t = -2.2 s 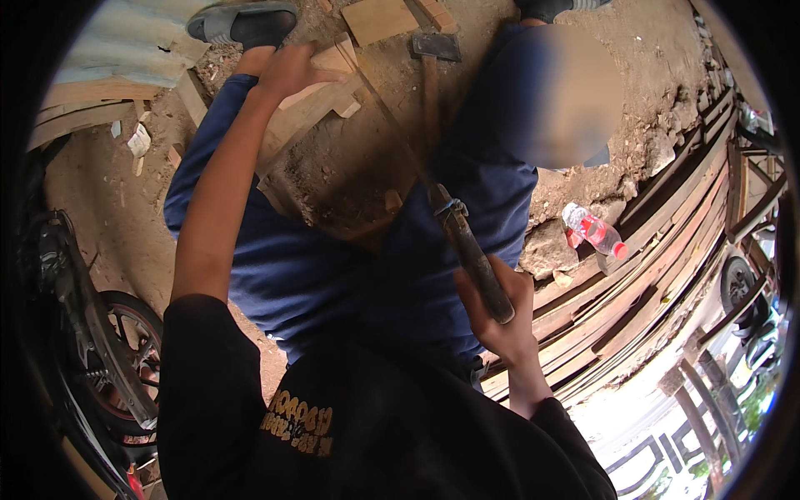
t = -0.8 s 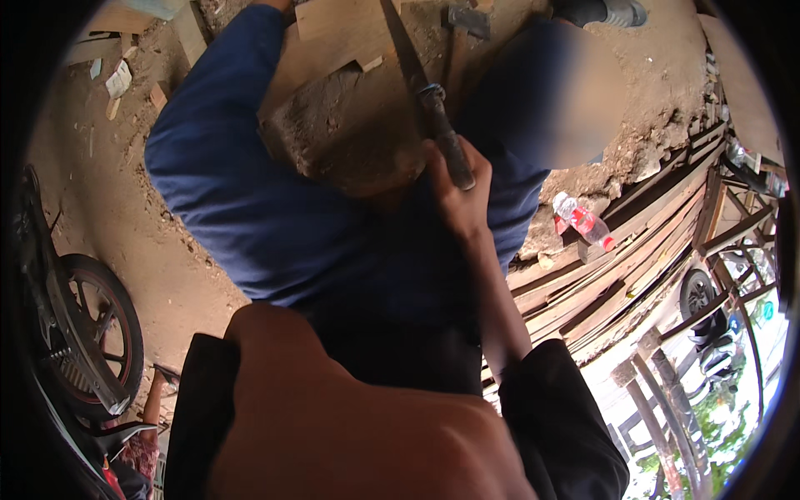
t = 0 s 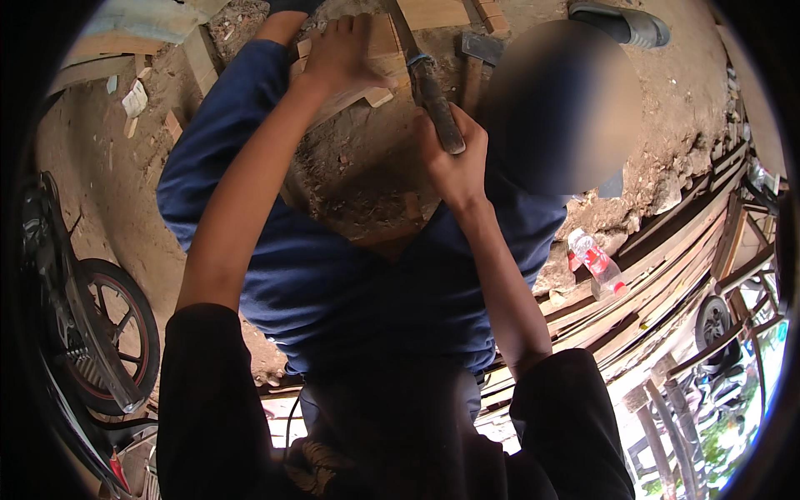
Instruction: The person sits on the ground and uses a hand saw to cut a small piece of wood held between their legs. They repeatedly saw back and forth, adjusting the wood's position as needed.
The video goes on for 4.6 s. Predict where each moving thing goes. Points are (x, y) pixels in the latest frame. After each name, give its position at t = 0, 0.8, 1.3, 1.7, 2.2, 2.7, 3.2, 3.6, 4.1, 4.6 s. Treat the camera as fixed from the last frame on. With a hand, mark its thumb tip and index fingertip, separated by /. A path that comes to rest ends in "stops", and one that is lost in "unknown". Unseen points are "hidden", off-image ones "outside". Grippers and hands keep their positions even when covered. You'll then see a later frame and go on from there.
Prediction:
hand saw with dark handle: (416, 56) (410, 83) (417, 114) (409, 70) (413, 75) (405, 73) (416, 83) (404, 69) (423, 117) (418, 106)
left hand: (383, 80)/(366, 16) (388, 79)/(368, 18) (385, 73)/(366, 15) (385, 69)/(365, 17) (378, 4)/(355, 18) (359, 9)/(347, 22) (365, 2)/(353, 14) (365, 8)/(354, 16) stops
right hand: (419, 114)/(427, 131) (407, 152)/(409, 162) (412, 180)/(417, 188) (405, 135)/(410, 151) (408, 139)/(416, 159) (400, 138)/(407, 157) (418, 152)/(423, 162) (404, 146)/(411, 162) (419, 180)/(424, 191) (417, 169)/(421, 179)

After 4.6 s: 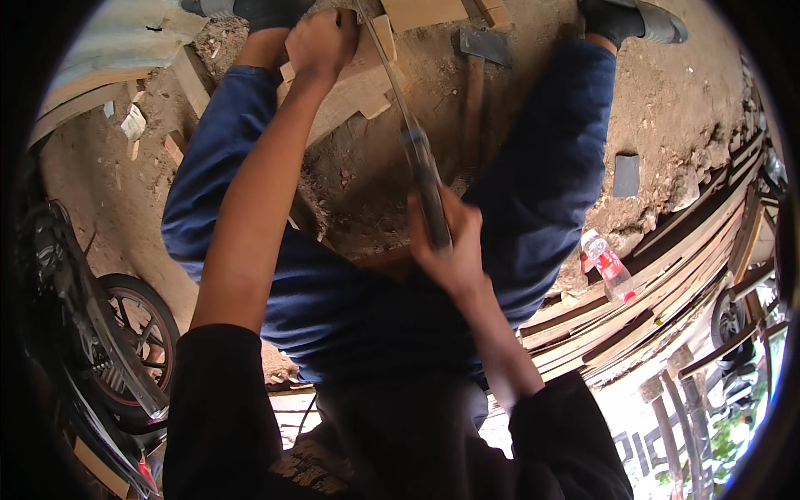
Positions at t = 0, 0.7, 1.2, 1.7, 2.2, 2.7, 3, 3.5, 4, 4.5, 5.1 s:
hand saw with dark handle: (411, 127) (418, 145) (388, 87) (419, 155) (422, 147) (399, 100) (402, 104) (400, 106) (411, 151) (383, 71) (404, 143)
right hand: (413, 197)/(418, 206) (417, 214)/(422, 224) (394, 173)/(398, 178) (416, 227)/(425, 242) (420, 226)/(425, 217) (405, 176)/(407, 182) (406, 183)/(408, 184) (401, 173)/(407, 184) (408, 210)/(415, 215) (377, 153)/(383, 149) (399, 206)/(405, 206)

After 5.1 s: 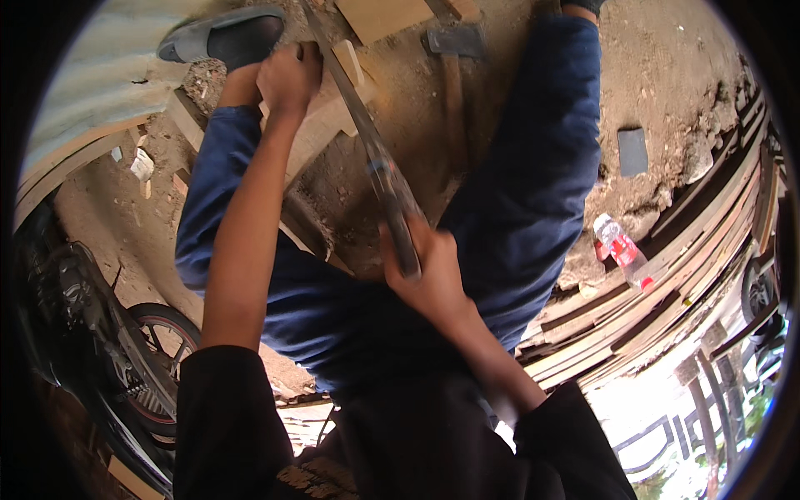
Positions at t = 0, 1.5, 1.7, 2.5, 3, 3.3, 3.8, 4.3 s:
hand saw with dark handle: (376, 157) (352, 102) (376, 152) (354, 112) (354, 99) (345, 82) (377, 139) (366, 112)
left hand: (309, 43)/(303, 59) (315, 43)/(308, 57) (314, 44)/(306, 57) (312, 44)/(302, 59) (316, 45)/(305, 57) (318, 44)/(309, 58) (315, 45)/(309, 53) (325, 40)/(317, 52)
right hand: (379, 221)/(387, 219) (368, 175)/(373, 175) (386, 222)/(390, 219) (369, 191)/(376, 191) (370, 170)/(377, 175) (359, 157)/(366, 158) (388, 207)/(395, 213) (376, 176)/(385, 188)

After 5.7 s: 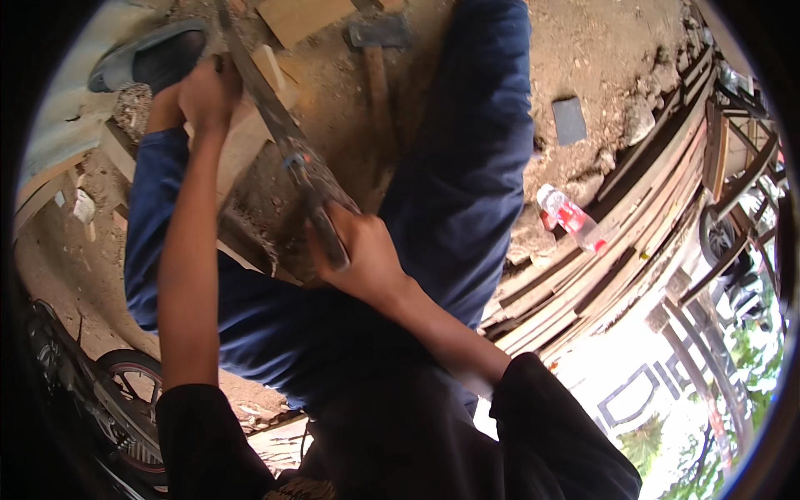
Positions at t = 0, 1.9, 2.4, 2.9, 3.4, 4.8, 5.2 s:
hand saw with dark handle: (292, 147) (269, 107) (283, 119) (295, 133) (269, 85) (336, 181) (322, 164)
left hand: (250, 49)/(238, 63) (241, 54)/(233, 69) (241, 51)/(232, 68) (240, 50)/(231, 64) (240, 50)/(230, 67) (292, 99)/(250, 49) (286, 107)/(253, 57)
right hand: (319, 217)/(326, 214) (302, 198)/(309, 196) (298, 186)/(305, 181) (311, 198)/(317, 198) (298, 172)/(305, 176) (347, 240)/(355, 243) (331, 218)/(337, 221)

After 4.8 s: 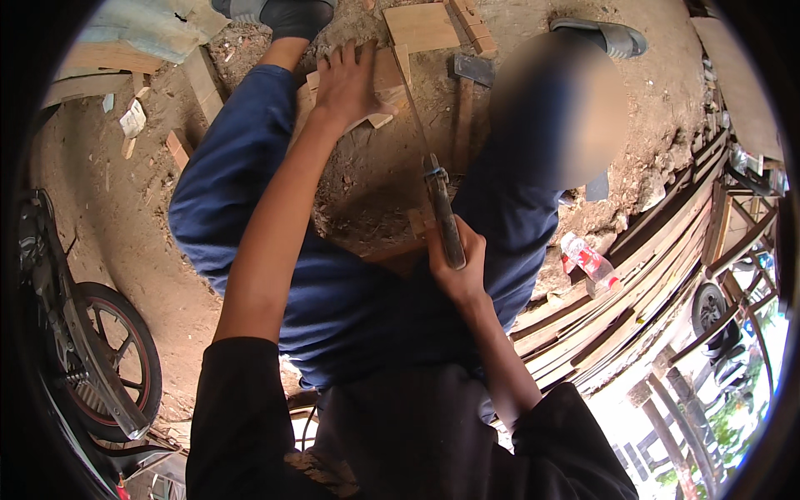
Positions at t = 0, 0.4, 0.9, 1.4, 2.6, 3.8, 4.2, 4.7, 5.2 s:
hand saw with dark handle: (431, 164) (422, 147) (415, 105) (408, 83) (415, 116) (428, 142) (434, 150) (420, 115) (409, 89)
left hand: (386, 97)/(370, 41) (378, 102)/(368, 49) stops
right hand: (427, 214)/(430, 221) (417, 194)/(419, 199) (419, 168)/(421, 179) (414, 161)/(415, 165) (417, 172)/(419, 182) (429, 192)/(431, 196) (433, 195)/(436, 206) (427, 190)/(429, 192) (420, 167)/(425, 177)

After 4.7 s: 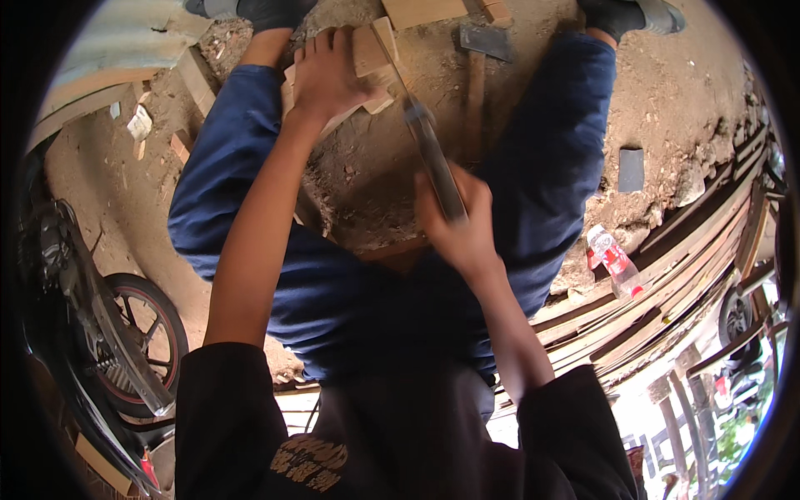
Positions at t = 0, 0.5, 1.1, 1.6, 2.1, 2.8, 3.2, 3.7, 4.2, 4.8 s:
hand saw with dark handle: (412, 106) (397, 77) (427, 143) (408, 94) (432, 132) (398, 67) (398, 80) (437, 152) (404, 96) (419, 125)
right hand: (421, 193)/(425, 194) (413, 166)/(420, 177) (430, 206)/(436, 221) (419, 181)/(425, 195) (433, 197)/(436, 203) (415, 156)/(417, 165) (410, 153)/(421, 168) (433, 200)/(439, 212) (418, 181)/(423, 190) (421, 182)/(426, 195)

